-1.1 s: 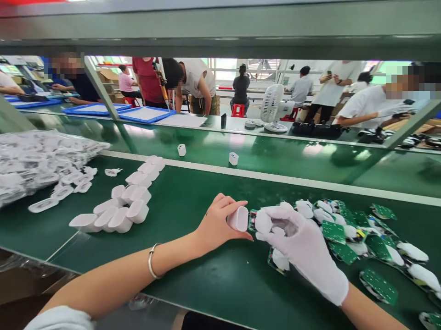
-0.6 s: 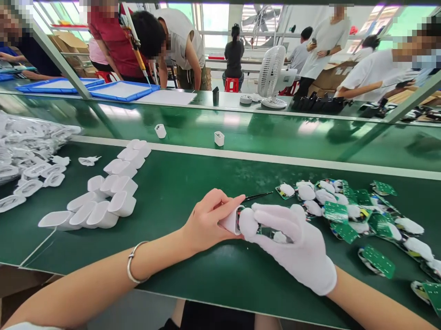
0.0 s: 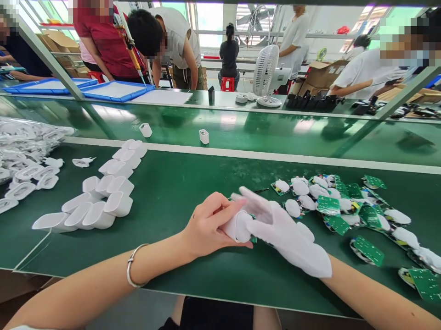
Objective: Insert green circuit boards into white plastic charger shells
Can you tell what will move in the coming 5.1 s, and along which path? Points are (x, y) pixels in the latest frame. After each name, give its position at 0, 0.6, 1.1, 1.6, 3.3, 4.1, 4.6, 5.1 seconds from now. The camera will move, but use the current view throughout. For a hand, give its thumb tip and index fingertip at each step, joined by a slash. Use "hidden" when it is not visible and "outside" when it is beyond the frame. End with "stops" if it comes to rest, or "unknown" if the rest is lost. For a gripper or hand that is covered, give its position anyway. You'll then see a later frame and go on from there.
white plastic charger shell: (236, 226) (240, 219) (235, 220) (234, 221) (246, 217) (259, 141) (247, 141) (247, 141)
white plastic charger shell: (118, 204) (118, 204) (118, 204) (118, 204) (122, 202) (168, 207) (222, 202) (216, 214)
green circuit board with white pad: (245, 228) (237, 218) (234, 217) (234, 218) hidden hidden hidden hidden
green circuit board with white pad: (280, 187) (280, 187) (280, 187) (280, 187) (280, 187) (280, 187) (273, 175) (234, 218)
black tweezers: (260, 190) (260, 190) (252, 204) (246, 209) (260, 189) stops
left hand: (253, 243)/(248, 202) (246, 235)/(248, 207) (238, 233)/(245, 219) (237, 233)/(244, 224) (122, 204)/(116, 188) (170, 213)/(171, 192) (228, 214)/(225, 197) (223, 219)/(228, 203)
right hand: (245, 224)/(239, 196) (252, 199)/(247, 190) (267, 199)/(255, 198) (259, 204)/(250, 207) (246, 209)/(244, 213) (260, 150)/(263, 139) (268, 187)/(270, 175) (233, 232)/(238, 208)

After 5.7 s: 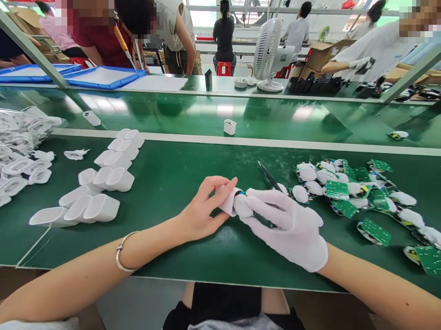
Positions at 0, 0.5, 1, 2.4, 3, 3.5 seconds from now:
white plastic charger shell: (229, 202) (235, 201) (247, 205) (241, 211) stops
black tweezers: (269, 177) (269, 177) hidden (244, 197) (250, 198) (253, 198)
left hand: (228, 205)/(242, 182) (238, 211)/(246, 188) (240, 220)/(246, 191) (235, 223)/(245, 197) stops
right hand: (251, 211)/(237, 206) (241, 217)/(239, 178) (258, 178)/(251, 173) (278, 192)/(249, 190) (276, 192)/(252, 191) (272, 195)/(253, 195)

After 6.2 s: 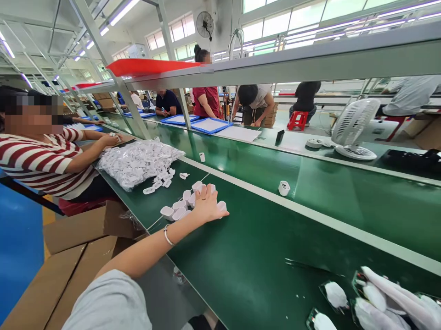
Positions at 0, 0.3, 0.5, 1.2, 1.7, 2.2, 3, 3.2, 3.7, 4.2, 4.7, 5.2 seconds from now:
white plastic charger shell: (222, 207) (219, 207) (227, 209) (268, 245) (269, 246) (271, 250) (280, 258) (274, 248) stops
green circuit board with white pad: hidden (342, 296) (304, 283) (288, 257) (280, 253) (282, 257) (281, 259) (275, 249) (276, 246) (277, 249) stops
black tweezers: (314, 268) (314, 268) (314, 268) (314, 268) (314, 268) (314, 268) (314, 268) (306, 248) (291, 232) (291, 237) (291, 241) (291, 243)
left hand: (228, 215)/(218, 194) (223, 213)/(219, 201) (229, 216)/(226, 219) (272, 256)/(276, 236) (278, 253)/(280, 239) (279, 254)/(282, 242) (283, 267)/(290, 250) (274, 259)/(284, 243) (273, 255)/(282, 244) (272, 256)/(284, 247) stops

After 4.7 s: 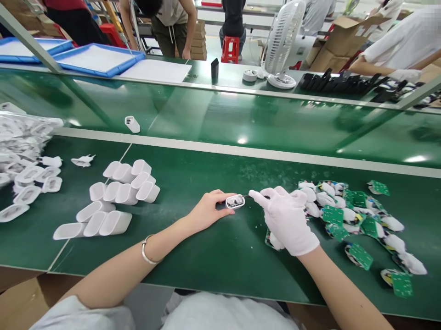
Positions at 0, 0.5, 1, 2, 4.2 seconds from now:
white plastic charger shell: (235, 202) (235, 203) (234, 202) (235, 205) (266, 190)
white plastic charger shell: (148, 192) (148, 192) (148, 192) (148, 192) (168, 187)
black tweezers: (247, 196) (247, 198) (247, 196) (243, 198) (264, 199)
left hand: (234, 213)/(240, 197) (234, 212)/(240, 199) (234, 213)/(240, 198) (233, 213)/(241, 200) (166, 195)/(165, 194)
right hand: (270, 205)/(253, 193) (268, 202)/(251, 194) (267, 206)/(252, 194) (270, 199)/(248, 194) (269, 177)/(260, 175)

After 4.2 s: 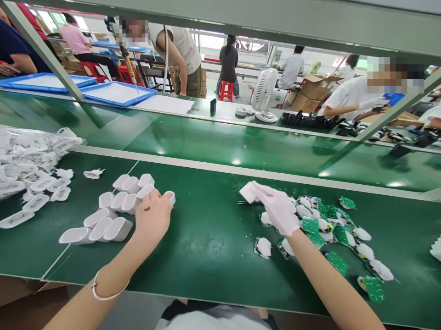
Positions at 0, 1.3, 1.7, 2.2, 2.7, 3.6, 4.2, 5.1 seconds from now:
white plastic charger shell: (249, 192) (244, 155) stops
white plastic charger shell: (169, 198) (209, 199) (217, 210) (217, 213) (225, 220) (221, 215) stops
green circuit board with white pad: (266, 219) (266, 219) (237, 208) (225, 211) (229, 217) (221, 213) (222, 215) (224, 217)
black tweezers: (246, 203) (246, 203) (246, 203) (246, 203) (246, 203) (233, 209) (241, 206) (239, 205)
left hand: (168, 203)/(166, 204) (211, 207)/(209, 192) (219, 221)/(220, 201) (216, 223)/(226, 208) (222, 232)/(231, 216) (220, 230)/(226, 221) (220, 231)/(229, 219) (220, 235)/(228, 214)
right hand: (254, 188)/(248, 187) (259, 224)/(251, 211) (237, 223)/(240, 210) (235, 224)/(225, 219) (226, 223)/(222, 208) (246, 211)/(238, 209) (250, 214)/(233, 214) (249, 208)/(242, 203)

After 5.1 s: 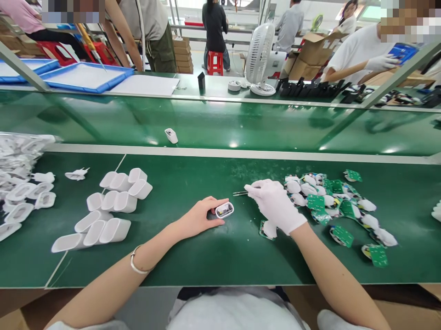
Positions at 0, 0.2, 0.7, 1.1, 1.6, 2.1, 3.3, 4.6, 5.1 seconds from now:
white plastic charger shell: (225, 210) (222, 217) (247, 195) (257, 157) (255, 138) stops
white plastic charger shell: (141, 190) (141, 190) (163, 188) (181, 187) (203, 186) (208, 189) (219, 209) (227, 218) (240, 205)
white plastic charger shell: (137, 176) (137, 176) (135, 174) (141, 182) (149, 192) (149, 192) (149, 192) (149, 192) (142, 191)
green circuit board with white pad: hidden hidden hidden hidden hidden (290, 186) (232, 209) (227, 217) hidden
left hand: (223, 224)/(229, 202) (198, 189)/(201, 190) (146, 189)/(149, 183) (165, 178)/(166, 178) (202, 194)/(202, 173) (210, 198)/(208, 180) (218, 215)/(226, 198) (220, 226)/(235, 208) (173, 187)/(167, 173)
right hand: (251, 193)/(244, 189) (223, 221)/(217, 224) (257, 177)/(253, 189) (259, 149)/(258, 162) (284, 181)/(273, 172) (290, 192)/(281, 186) (238, 215)/(233, 208) (242, 212)/(235, 197) (244, 200)/(239, 207)

